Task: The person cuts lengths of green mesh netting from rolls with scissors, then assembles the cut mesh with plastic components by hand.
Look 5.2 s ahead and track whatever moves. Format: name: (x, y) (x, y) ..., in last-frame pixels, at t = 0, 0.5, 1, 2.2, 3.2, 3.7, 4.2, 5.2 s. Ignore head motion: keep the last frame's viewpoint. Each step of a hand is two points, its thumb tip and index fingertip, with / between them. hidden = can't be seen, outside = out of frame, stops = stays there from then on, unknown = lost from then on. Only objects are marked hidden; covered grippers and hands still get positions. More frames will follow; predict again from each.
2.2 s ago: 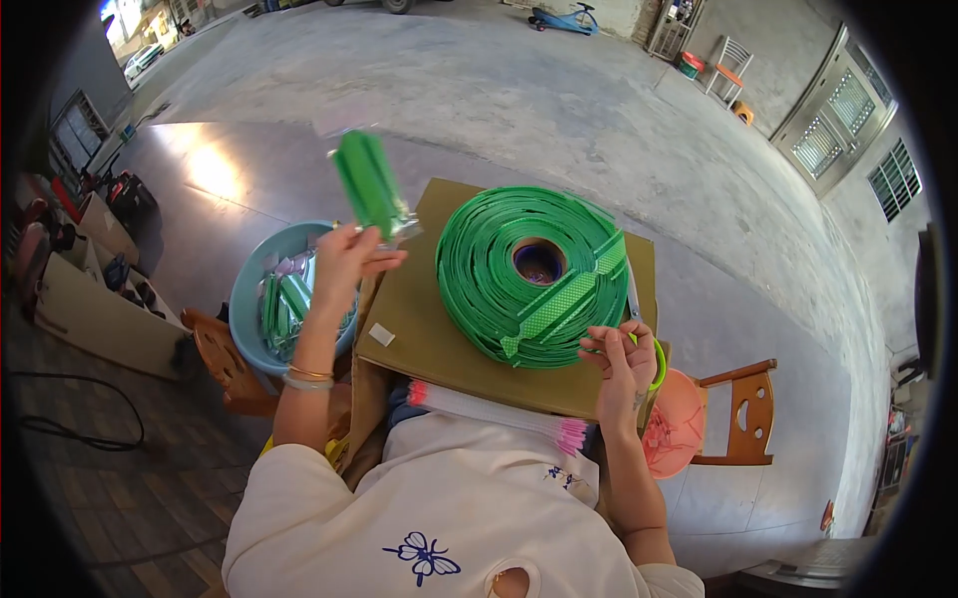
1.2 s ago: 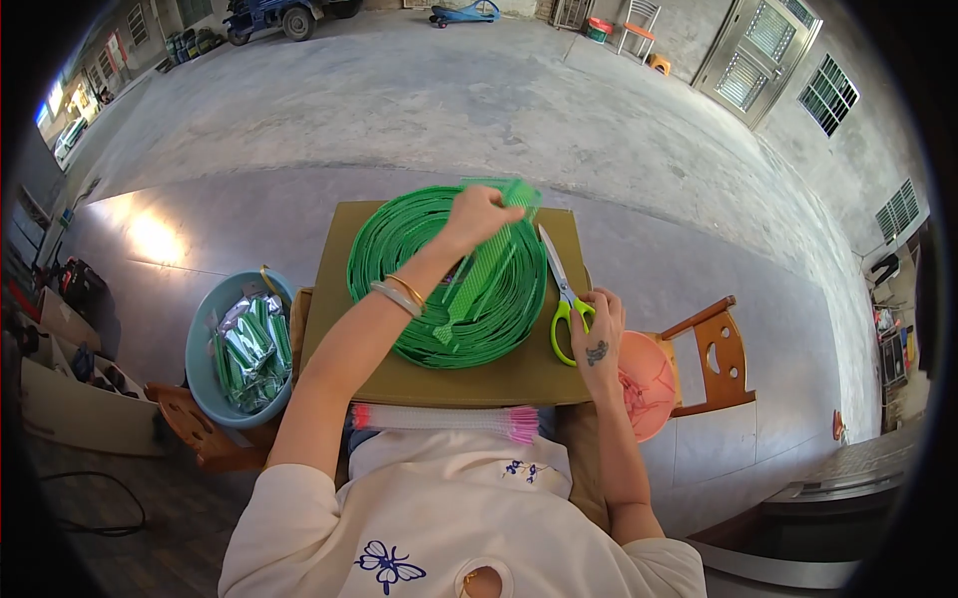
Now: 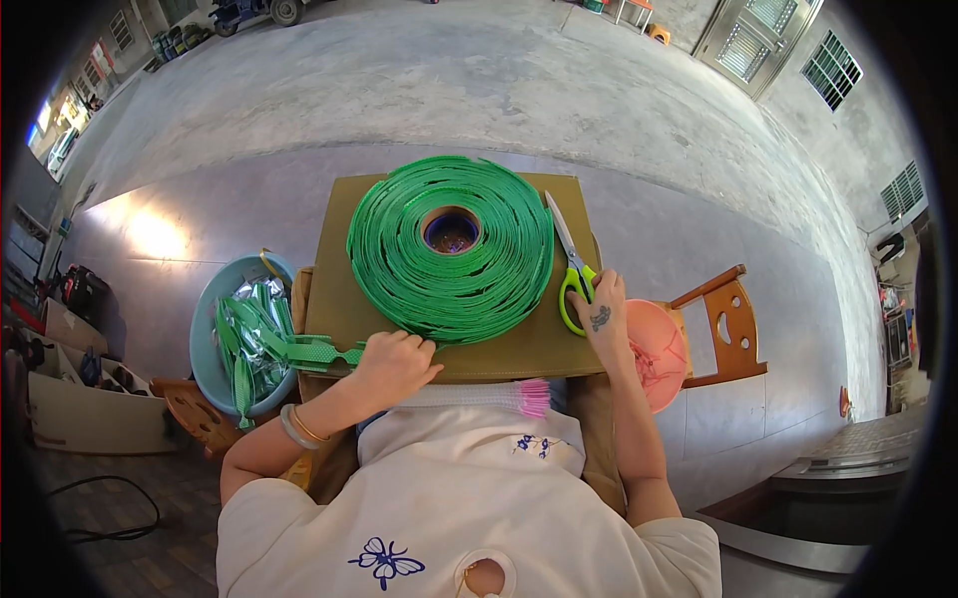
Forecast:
green-handled scissors: (575, 268) (575, 267) (575, 267) (603, 290) (520, 310) (520, 313) (591, 252) (554, 311)
green dotted mesh strip: (307, 353) (293, 335) (312, 327) (372, 291) (339, 301) (337, 301) (339, 283) (439, 176)
left hand: (432, 370)/(418, 357) (280, 339)/(281, 328) (427, 361)/(413, 350) (461, 223)/(458, 236) (459, 249)/(460, 259) (457, 249)/(460, 260) (378, 228)/(383, 229) (431, 204)/(436, 194)
right hand: (574, 293)/(597, 282) (574, 293)/(598, 284) (574, 294)/(598, 285) (644, 330)/(584, 349) (564, 345)/(521, 369) (553, 345)/(534, 373) (588, 286)/(596, 289) (503, 159)/(507, 160)

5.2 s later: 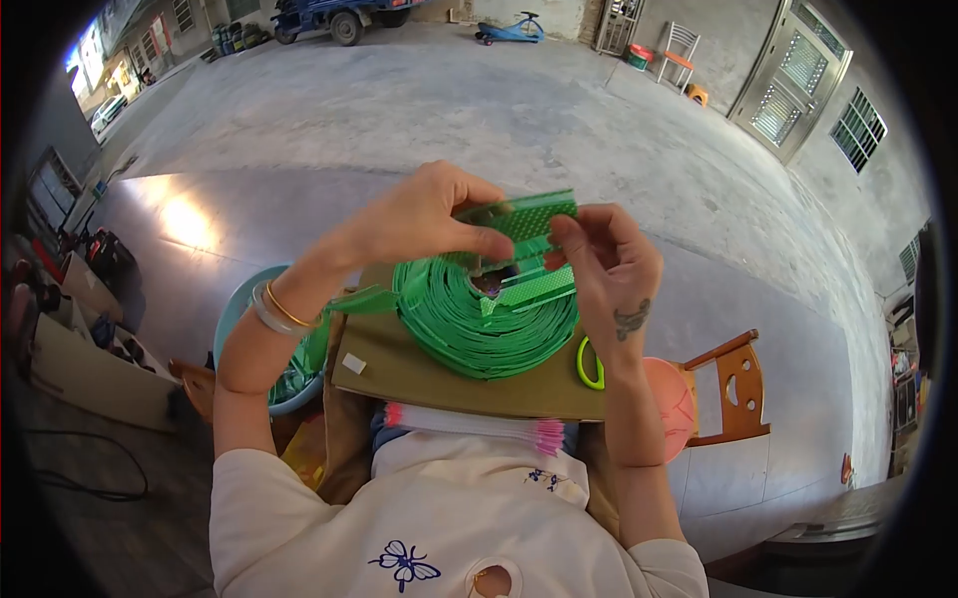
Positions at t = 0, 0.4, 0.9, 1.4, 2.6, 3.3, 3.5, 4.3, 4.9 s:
green dotted mesh strip: (509, 227) (454, 200) (540, 244) (596, 259) (587, 225) (600, 226) (598, 238) (575, 245) (600, 275)
left hand: (497, 249)/(501, 241) (375, 228)/(382, 222) (445, 303)/(463, 296) (604, 263)/(601, 257) (538, 199)/(543, 199) (437, 246)/(433, 236) (505, 287)/(515, 246) (638, 175)/(612, 167) (463, 330)/(472, 326)
right hand: (563, 221)/(566, 221) (565, 199)/(569, 199) (717, 173)/(704, 170) (699, 191)/(686, 196) (625, 189)/(598, 172) (688, 209)/(674, 186) (659, 198)/(639, 176) (601, 192)/(554, 208) (715, 226)/(711, 215)

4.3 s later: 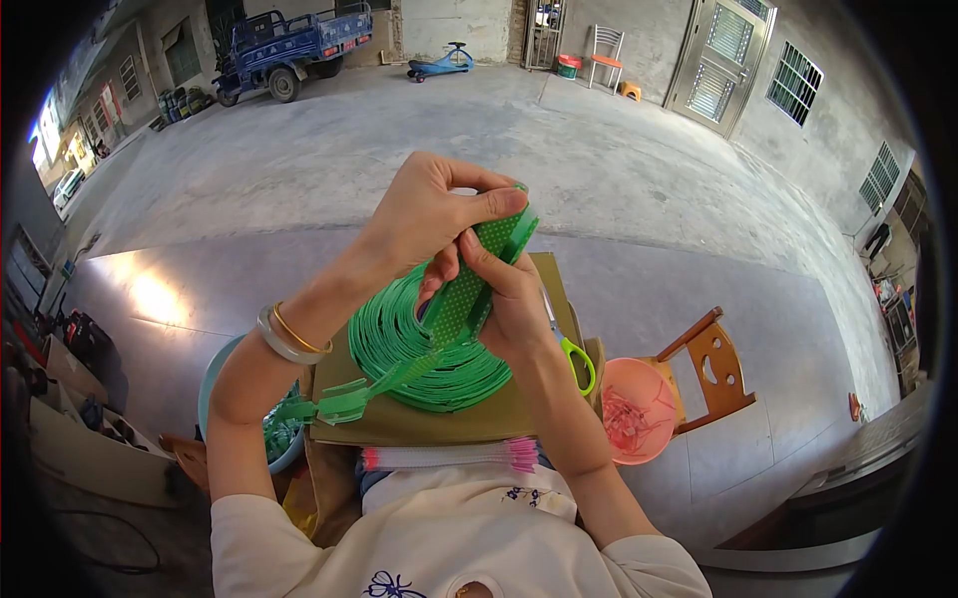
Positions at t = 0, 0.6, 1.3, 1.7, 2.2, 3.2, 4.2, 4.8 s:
green dotted mesh strip: (479, 277) (516, 297) (495, 302) (481, 307) (529, 304) (485, 334) (477, 317) (475, 338)
left hand: (522, 199)/(508, 194) (392, 371)/(403, 366) (539, 250)/(530, 239) (513, 225)/(505, 227) (430, 390)/(447, 381) (493, 275)/(500, 263) (465, 283)/(469, 276) (451, 308)/(460, 274)
right hand: (493, 223)/(454, 247) (634, 222)/(627, 213) (525, 245)/(473, 250) (488, 255)/(445, 280) (613, 225)/(609, 215) (536, 271)/(445, 288) (465, 347)/(455, 335) (460, 330)/(472, 291)

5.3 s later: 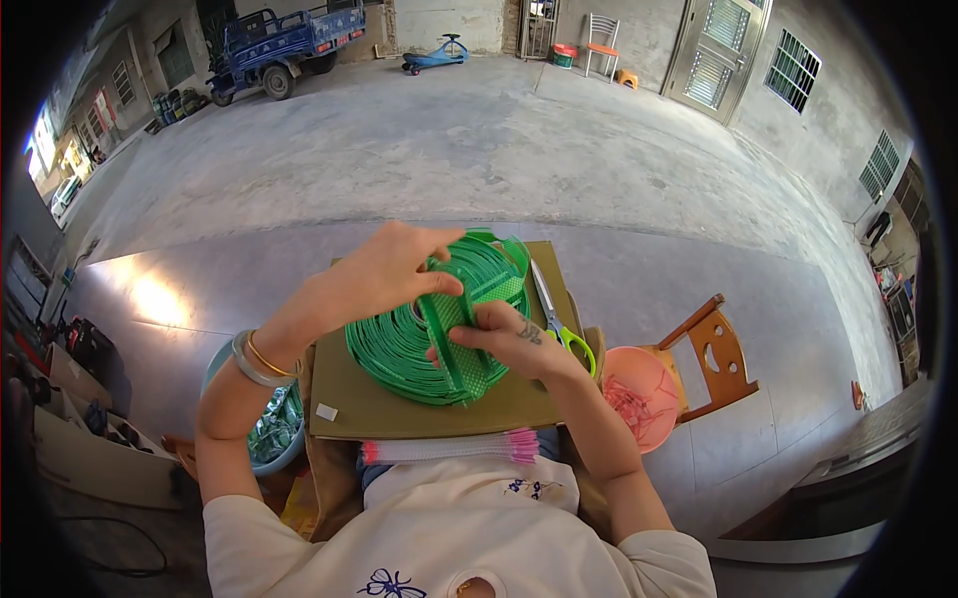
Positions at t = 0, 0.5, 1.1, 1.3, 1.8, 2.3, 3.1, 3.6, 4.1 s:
green dotted mesh strip: (457, 332) (503, 299) (515, 282) (528, 272) (535, 271) (467, 309) (476, 292) (484, 285) (538, 274)
left hand: (450, 276)/(455, 246) (466, 358)/(495, 348) (475, 326)/(473, 321) (484, 325)/(476, 298) (496, 321)/(498, 312) (429, 289)/(449, 245) (429, 339)/(431, 323) (434, 453)/(447, 446) (417, 382)/(414, 387)
right hand: (455, 327)/(438, 327) (517, 271)/(481, 270) (529, 265)/(498, 257) (529, 261)/(507, 251) (535, 269)/(511, 251) (469, 323)/(457, 334) (483, 307)/(475, 315) (488, 301)/(475, 306) (531, 283)/(504, 288)

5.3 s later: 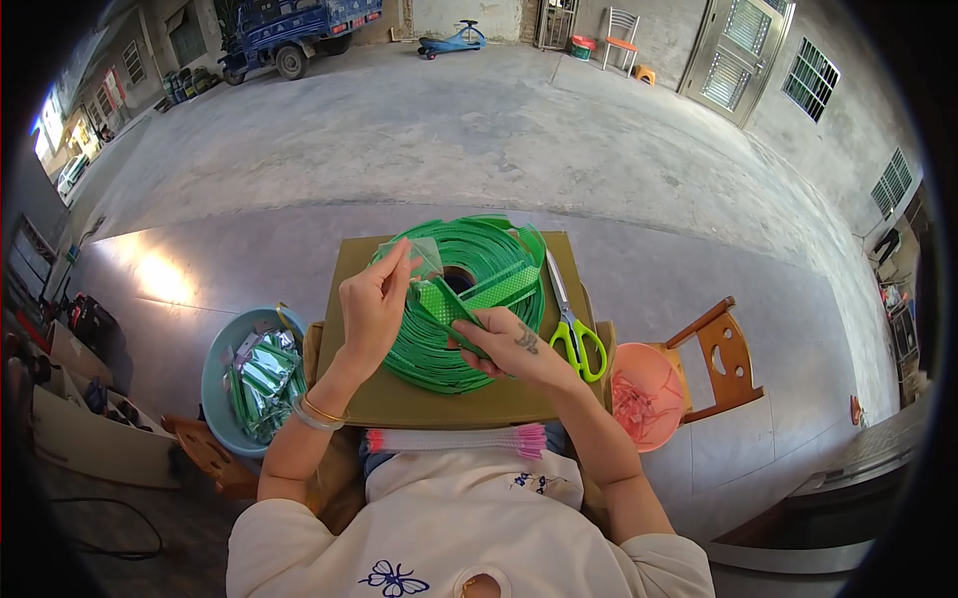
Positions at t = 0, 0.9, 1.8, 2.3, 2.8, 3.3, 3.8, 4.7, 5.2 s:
green dotted mesh strip: (454, 317) (451, 317) (460, 305) (454, 299) (432, 295) (423, 286) (427, 287) (431, 301) (426, 303)
clear plastic bag: (410, 269) (404, 273) (430, 251) (433, 265) (419, 284) (418, 282) (422, 282) (424, 292) (425, 297)
left hand: (404, 261)/(406, 238) (412, 307)/(446, 289) (423, 297)/(447, 285) (434, 315)/(463, 303) (437, 323)/(452, 306) (462, 341)/(447, 279) (454, 360)/(437, 298) (448, 345)/(423, 306) (428, 364)/(401, 324)
right hand: (457, 323)/(455, 346) (447, 314)/(439, 337) (451, 300)/(438, 317) (470, 321)/(452, 337) (472, 337)/(468, 313) (455, 335)/(451, 301) (441, 353)/(454, 308) (472, 358)/(475, 352) (642, 333)/(643, 340)

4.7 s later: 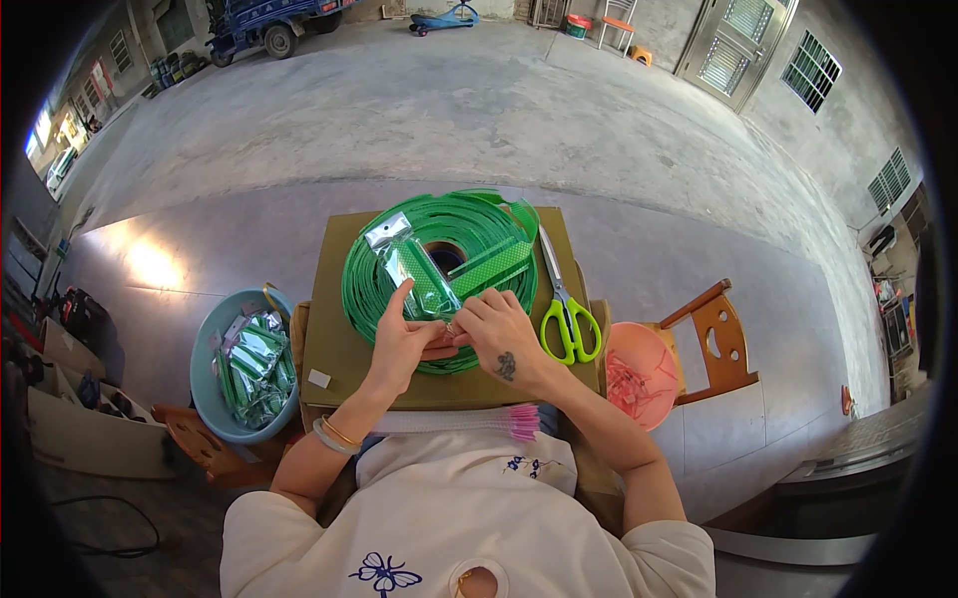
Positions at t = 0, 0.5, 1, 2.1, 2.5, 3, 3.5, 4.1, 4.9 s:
clear plastic bag: (412, 269) (413, 274) (414, 271) (415, 270) (417, 271) (421, 273) (419, 286) (416, 292) (410, 295)
left hand: (438, 324)/(411, 283) (417, 344)/(389, 302) (383, 337)/(356, 292) (400, 351)/(416, 328) (408, 351)/(422, 328) (422, 355)/(433, 347) (410, 346)/(411, 342) (404, 345)/(403, 340) (394, 351)/(393, 341)
right hand: (462, 337)/(465, 331) (637, 313)/(638, 320) (601, 349)/(598, 346) (623, 376)/(625, 361) (647, 367)/(647, 360) (645, 365)/(642, 367) (650, 363)/(651, 362) (649, 341)/(643, 345) (650, 327)/(647, 336)

